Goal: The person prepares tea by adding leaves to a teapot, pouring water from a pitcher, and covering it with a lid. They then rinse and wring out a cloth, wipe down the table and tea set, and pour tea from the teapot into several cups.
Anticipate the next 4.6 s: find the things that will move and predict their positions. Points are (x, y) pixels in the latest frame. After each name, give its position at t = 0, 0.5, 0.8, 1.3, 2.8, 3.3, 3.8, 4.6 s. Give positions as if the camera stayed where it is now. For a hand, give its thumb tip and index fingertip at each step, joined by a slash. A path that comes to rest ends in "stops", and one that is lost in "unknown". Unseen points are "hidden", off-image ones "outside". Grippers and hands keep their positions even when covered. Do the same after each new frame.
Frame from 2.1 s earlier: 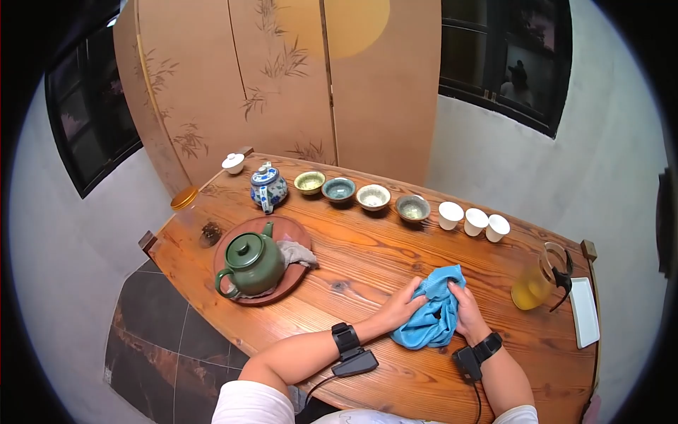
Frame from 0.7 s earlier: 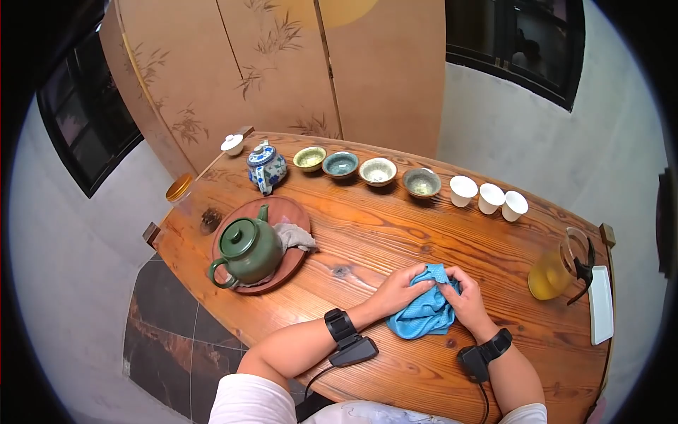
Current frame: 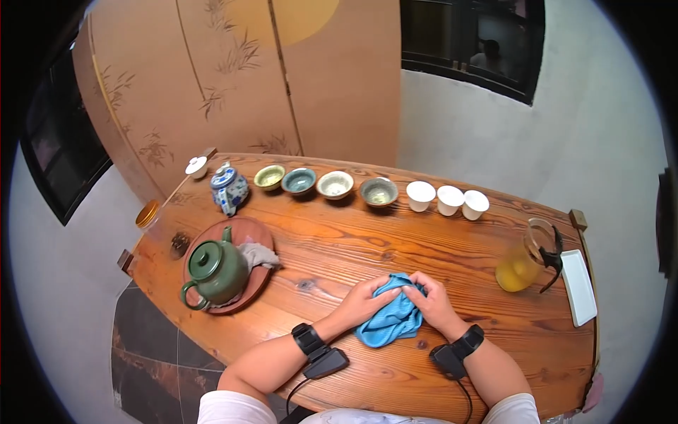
blue cloth: (392, 315) (391, 318) (394, 317) (397, 294) (393, 296) (375, 300) (378, 305) (404, 333)
left hand: (398, 291)/(401, 289) (398, 293)/(401, 292) (397, 289)/(401, 283) (375, 280)/(374, 266) (376, 314)/(380, 301) (365, 283)/(366, 272) (329, 245)/(329, 246) (382, 329)/(406, 274)
right hand: (403, 288)/(405, 288) (403, 291)/(409, 298) (406, 289)/(408, 296) (439, 266)/(435, 262) (419, 278)/(421, 265) (387, 314)/(389, 279) (393, 319)/(378, 306) (397, 318)/(382, 297)

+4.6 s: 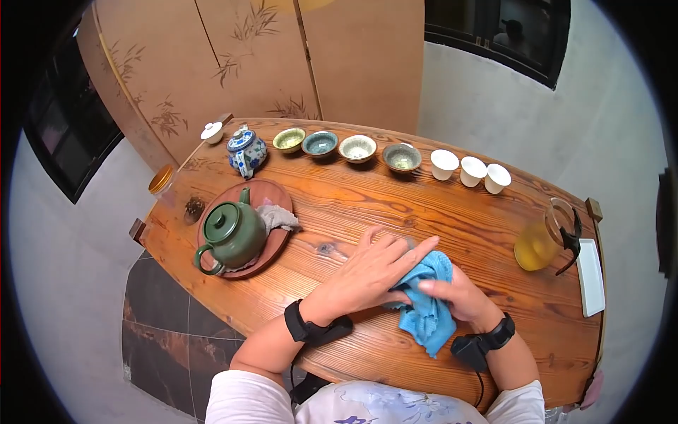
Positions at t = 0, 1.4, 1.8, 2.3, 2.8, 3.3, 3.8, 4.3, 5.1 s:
blue cloth: (428, 301) (464, 306) (478, 323) outside outside hidden hidden hidden outside
left hand: (404, 296)/(434, 239) (425, 323)/(444, 279) (432, 329)/(444, 316) outside/(511, 413) outside unknown
right hand: (423, 284)/(407, 263) (519, 289)/(480, 200) (504, 281)/(505, 260) (586, 403)/(581, 395) unknown

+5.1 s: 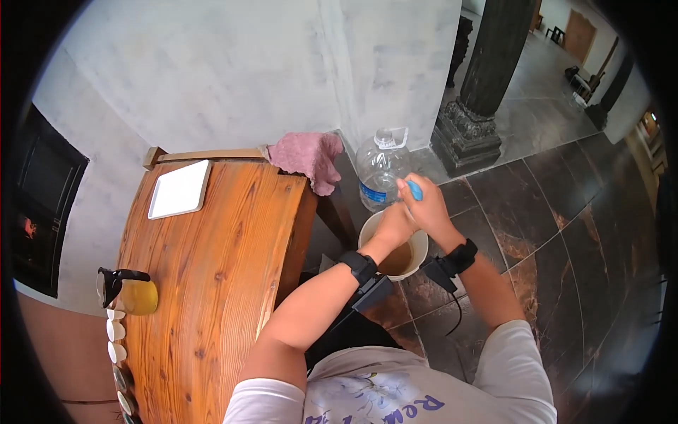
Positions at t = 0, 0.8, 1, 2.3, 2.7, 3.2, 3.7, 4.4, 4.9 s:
blue cloth: (414, 192) (433, 315) (467, 334) (420, 195) (431, 214) (417, 327) (422, 234) (420, 232) (407, 239)
left hand: (423, 217)/(413, 218) (388, 311)/(412, 287) (430, 352)/(479, 325) (413, 224)/(403, 224) (429, 234)/(425, 208) (421, 343)/(469, 282) (428, 249)/(421, 246) (416, 237)/(411, 213) (378, 221)/(391, 238)
right hand: (397, 185)/(405, 193) (450, 345)/(419, 325) (445, 364)/(426, 355) (411, 180)/(404, 182) (455, 159)/(436, 165) (493, 335)/(481, 339) (411, 202)/(405, 218) (419, 202)/(406, 183) (413, 190)/(403, 172)

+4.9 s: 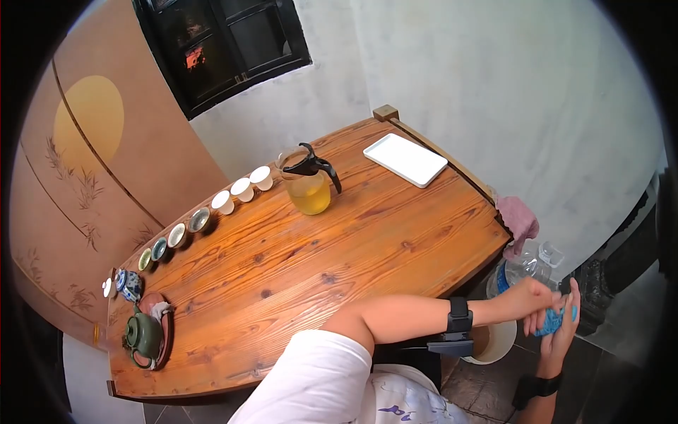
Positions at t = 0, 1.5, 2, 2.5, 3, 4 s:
blue cloth: (551, 320) (545, 329) (537, 375) (559, 311) (544, 314) (560, 324)
left hand: (556, 296)/(550, 311) (550, 309)/(550, 317) (556, 382)/(550, 390) (551, 330)/(545, 330) (547, 326)/(539, 324) (562, 293)/(551, 338)
right hand: (571, 295)/(570, 281) (596, 293)/(582, 315) (609, 329)/(586, 357) (574, 277)/(562, 287) (559, 283)/(550, 289) (608, 289)/(595, 308)

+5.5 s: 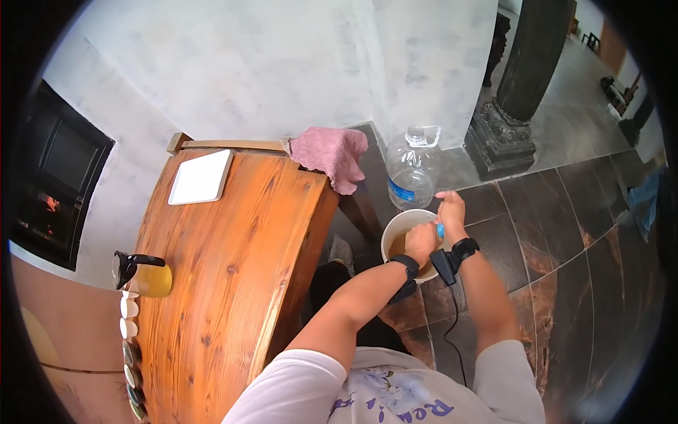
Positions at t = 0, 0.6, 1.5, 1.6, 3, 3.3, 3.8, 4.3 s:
blue cloth: (440, 230) (404, 202) (160, 401) (161, 398) (151, 410) (165, 408) (160, 420) outside
left hand: (438, 236)/(431, 235) (399, 242)/(392, 201) (160, 403)/(156, 398) (169, 398)/(156, 389) (162, 400)/(140, 391) (198, 409)/(176, 391) (174, 413)/(168, 410) (171, 417)/(163, 414)
right hand: (447, 192)/(436, 196) (439, 192)/(408, 171) (161, 367)/(157, 370) (172, 374)/(162, 369) (161, 371)/(148, 359) (181, 382)/(168, 375) (133, 378)/(143, 386) (154, 403)/(153, 399)

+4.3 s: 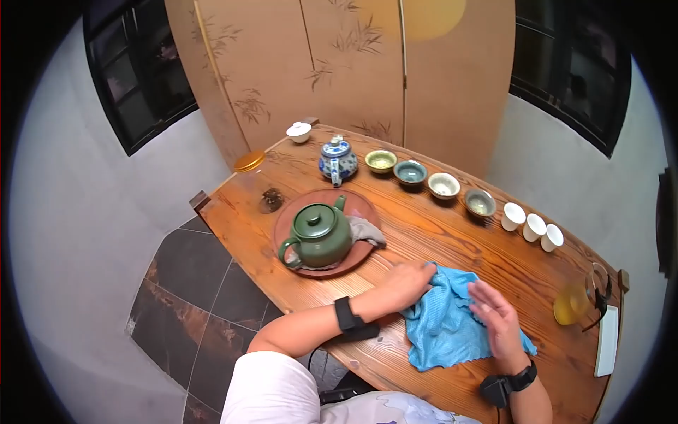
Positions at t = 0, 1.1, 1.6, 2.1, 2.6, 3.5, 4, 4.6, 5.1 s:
blue cloth: (453, 320) (460, 301) stops
clear plastic jar of tea leaves: (263, 185) (254, 182) (421, 311) (447, 350) (435, 339) (498, 326) (487, 323) (503, 314) (489, 318)
gold jar lid: (249, 160) (239, 154) (455, 292) (511, 352) (468, 307) stops
green teapot lid: (314, 220) (314, 220) (314, 220) (314, 220) (314, 220) (314, 220) (314, 216) (357, 246) (424, 311)
left hand: (429, 286)/(433, 270) (263, 183)/(240, 170) (416, 342)/(418, 267) (439, 381)/(467, 316) (419, 371)/(434, 299) (316, 213)/(312, 197) (315, 210)/(305, 205) (352, 244)/(358, 234) (420, 302)/(424, 300)
right hand: (484, 305)/(475, 285) (447, 348)/(445, 328) (451, 349)/(485, 264) (477, 387)/(488, 340) (452, 331)/(462, 295) (480, 376)/(504, 292) (471, 369)/(499, 295) (486, 365)/(511, 289) (478, 367)/(503, 295)

